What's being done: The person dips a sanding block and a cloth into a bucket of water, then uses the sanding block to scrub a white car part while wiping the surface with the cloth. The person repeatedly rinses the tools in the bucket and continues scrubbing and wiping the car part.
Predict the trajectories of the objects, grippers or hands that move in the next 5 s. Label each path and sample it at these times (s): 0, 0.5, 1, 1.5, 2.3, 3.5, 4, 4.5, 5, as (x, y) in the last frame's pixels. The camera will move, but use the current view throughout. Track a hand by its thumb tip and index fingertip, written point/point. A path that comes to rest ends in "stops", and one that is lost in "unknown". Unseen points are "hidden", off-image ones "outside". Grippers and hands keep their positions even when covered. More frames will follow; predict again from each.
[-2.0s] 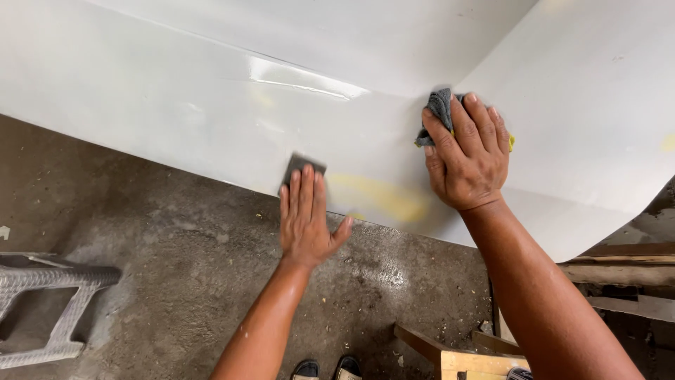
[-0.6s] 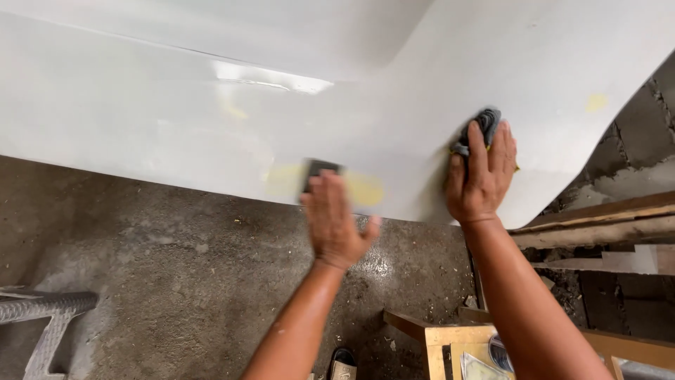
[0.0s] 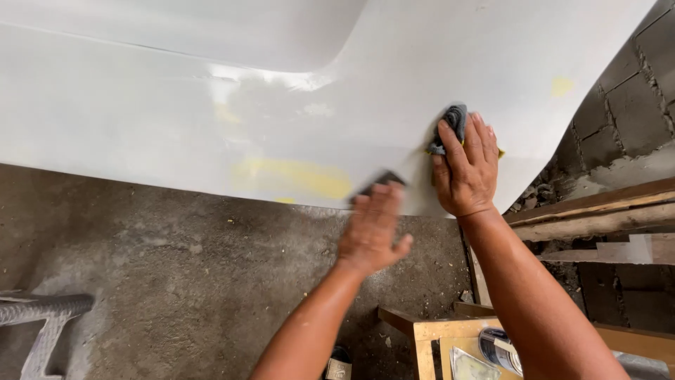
dark gray sanding block: (377, 190) (344, 190) (293, 195) (252, 178) (308, 158) (334, 173) (398, 193) (199, 182) (342, 209)
gray and yellow cloth: (454, 135) (464, 136) (470, 134) (475, 139) (476, 135) (477, 137) (477, 135) (323, 154) (415, 122)
left hand: (413, 232)/(398, 187) (386, 224)/(352, 182) (351, 229)/(306, 195) (324, 194)/(269, 168) (365, 216)/(348, 173) (365, 204)/(324, 168) (406, 239)/(404, 192) (244, 203)/(208, 179) (363, 241)/(343, 205)
right hand: (439, 152)/(445, 124) (448, 151)/(455, 122) (452, 150)/(458, 122) (457, 156)/(464, 127) (458, 152)/(466, 124) (458, 152)/(467, 125) (461, 152)/(470, 125) (310, 170)/(297, 135) (403, 142)/(404, 113)

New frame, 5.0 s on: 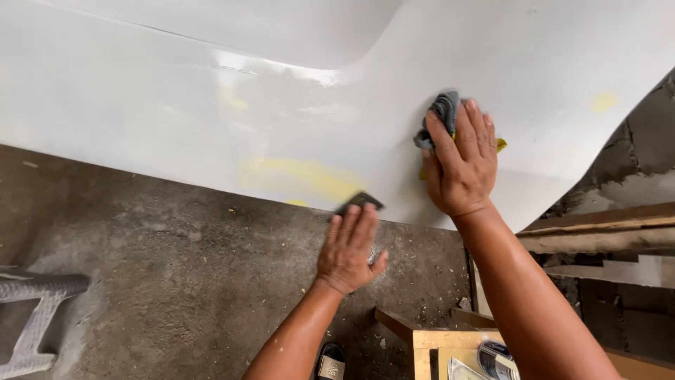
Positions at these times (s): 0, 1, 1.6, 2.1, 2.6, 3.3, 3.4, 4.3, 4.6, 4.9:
dark gray sanding block: (356, 208) (368, 211) (287, 197) (370, 179) (346, 209) (367, 178) (349, 209) (334, 202) (337, 178) (313, 137)
gray and yellow cloth: (447, 125) (448, 125) (452, 122) (452, 120) (447, 122) (450, 125) (446, 124) (450, 130) (426, 173) (418, 185)
left hand: (375, 243)/(357, 204) (389, 255)/(376, 209) (332, 229)/(294, 195) (401, 231)/(389, 182) (371, 256)/(362, 213) (395, 230)/(385, 181) (374, 256)/(363, 212) (349, 248)/(352, 208) (350, 234)/(353, 187) (333, 195)/(332, 144)
right hand: (431, 144)/(436, 115) (430, 141)/(434, 110) (433, 141)/(438, 110) (432, 143)/(437, 113) (430, 141)/(435, 110) (427, 146)/(432, 116) (427, 144)/(431, 115) (424, 151)/(438, 120) (398, 183)/(421, 157) (388, 196)/(413, 172)

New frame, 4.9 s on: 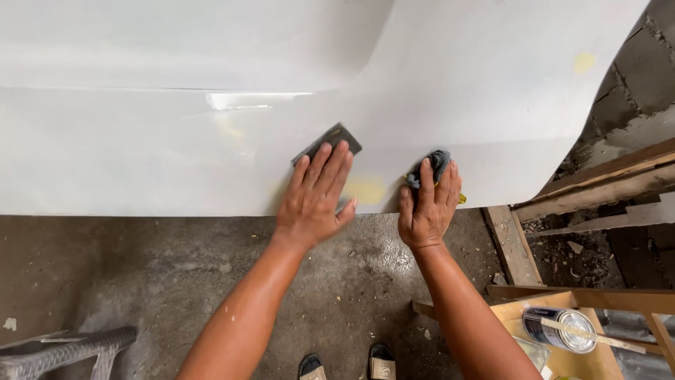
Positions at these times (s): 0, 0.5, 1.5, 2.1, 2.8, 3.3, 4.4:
dark gray sanding block: (327, 150) (201, 190) (176, 198) (424, 206) (460, 194) (362, 201) (409, 206)
gray and yellow cloth: (432, 174) (255, 187) (394, 199) (520, 207) (481, 244) (450, 237) (447, 238)
left hand: (355, 200)/(346, 153) (247, 222)/(212, 187) (246, 223)/(187, 196) (430, 249)/(443, 214) (433, 212)/(458, 202) (340, 220)/(370, 214) (381, 232)/(409, 220)
right hand: (406, 191)/(425, 163) (249, 208)/(223, 182) (398, 194)/(416, 182) (521, 200)/(531, 185) (489, 237)/(483, 231) (463, 227)/(457, 221) (468, 231)/(465, 227)

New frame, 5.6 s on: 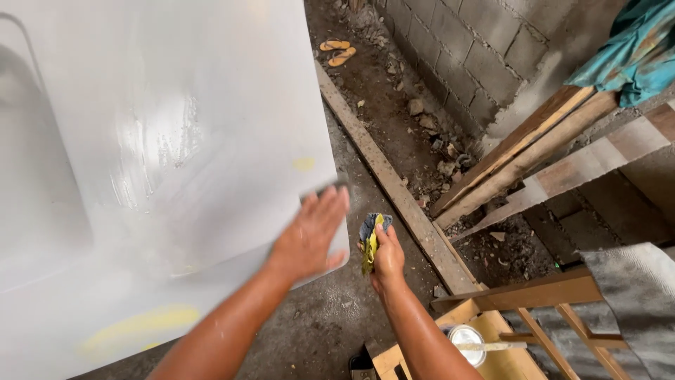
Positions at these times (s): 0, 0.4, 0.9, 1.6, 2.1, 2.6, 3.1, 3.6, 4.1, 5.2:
dark gray sanding block: (324, 193) (315, 132) (293, 88) (310, 193) (315, 137) (232, 155) (126, 230) (174, 262) (175, 290) (186, 368)
gray and yellow cloth: (371, 236) (368, 233) (361, 233) (356, 216) (355, 222) (338, 136) (277, 224) (235, 208) (265, 145) (252, 242)
left hand: (348, 252)/(346, 196) (340, 196)/(336, 144) (340, 162)/(324, 104) (329, 250)/(327, 200) (334, 195)/(333, 140) (269, 216)/(258, 164) (182, 265)/(149, 227) (214, 297)/(201, 266) (182, 309)/(173, 289) (202, 371)/(157, 365)
right hand: (380, 226)/(381, 222) (371, 224)/(369, 216) (361, 224)/(356, 215) (354, 206)/(354, 190) (355, 211)/(357, 195) (309, 151)/(310, 122) (246, 232)/(217, 226) (166, 230)/(135, 220) (186, 180)/(159, 163) (212, 296)/(180, 287)

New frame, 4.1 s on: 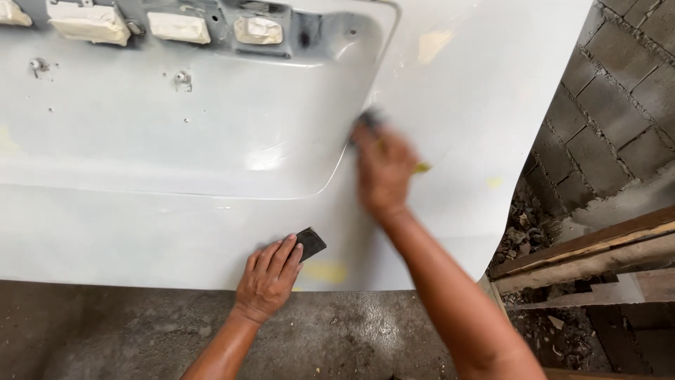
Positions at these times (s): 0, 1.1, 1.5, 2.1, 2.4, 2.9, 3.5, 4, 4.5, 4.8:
dark gray sanding block: (299, 247) (281, 320) (257, 366) outside outside outside outside outside outside outside
gray and yellow cloth: (378, 139) (323, 224) (307, 234) outside outside outside outside stops
left hand: (299, 266)/(300, 245) (294, 328)/(257, 308) (267, 369)/(263, 368) outside outside outside outside outside outside outside
right hand: (366, 153)/(358, 132) (324, 263)/(304, 246) (300, 287)/(279, 275) outside outside outside outside outside outside outside

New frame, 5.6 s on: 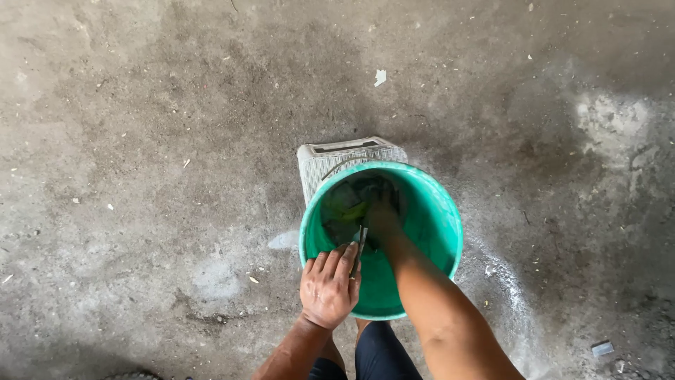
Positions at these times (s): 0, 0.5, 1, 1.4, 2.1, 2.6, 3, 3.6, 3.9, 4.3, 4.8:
dark gray sanding block: (359, 250) (351, 240) (346, 239) (334, 229) (371, 231) (347, 225) (345, 221) (430, 239) (604, 332) outside outside
gray and yellow cloth: (361, 203) (382, 229) (373, 201) (387, 254) (391, 219) (382, 212) (382, 223) (466, 252) (607, 339) hidden outside
left hand: (356, 266)/(353, 240) (351, 256)/(345, 232) (345, 258)/(340, 231) (340, 233)/(336, 216) (375, 237)/(377, 221) (347, 234)/(347, 220) (347, 230)/(346, 216) (429, 252)/(436, 238) (593, 343)/(595, 325) outside outside
right hand: (363, 213)/(370, 192) (398, 240)/(390, 222) (369, 229)/(372, 224) (399, 271)/(394, 241) (391, 209)/(379, 211) (392, 225)/(398, 209) (393, 239)/(397, 222) (462, 265)/(455, 239) (618, 341)/(606, 324) unknown

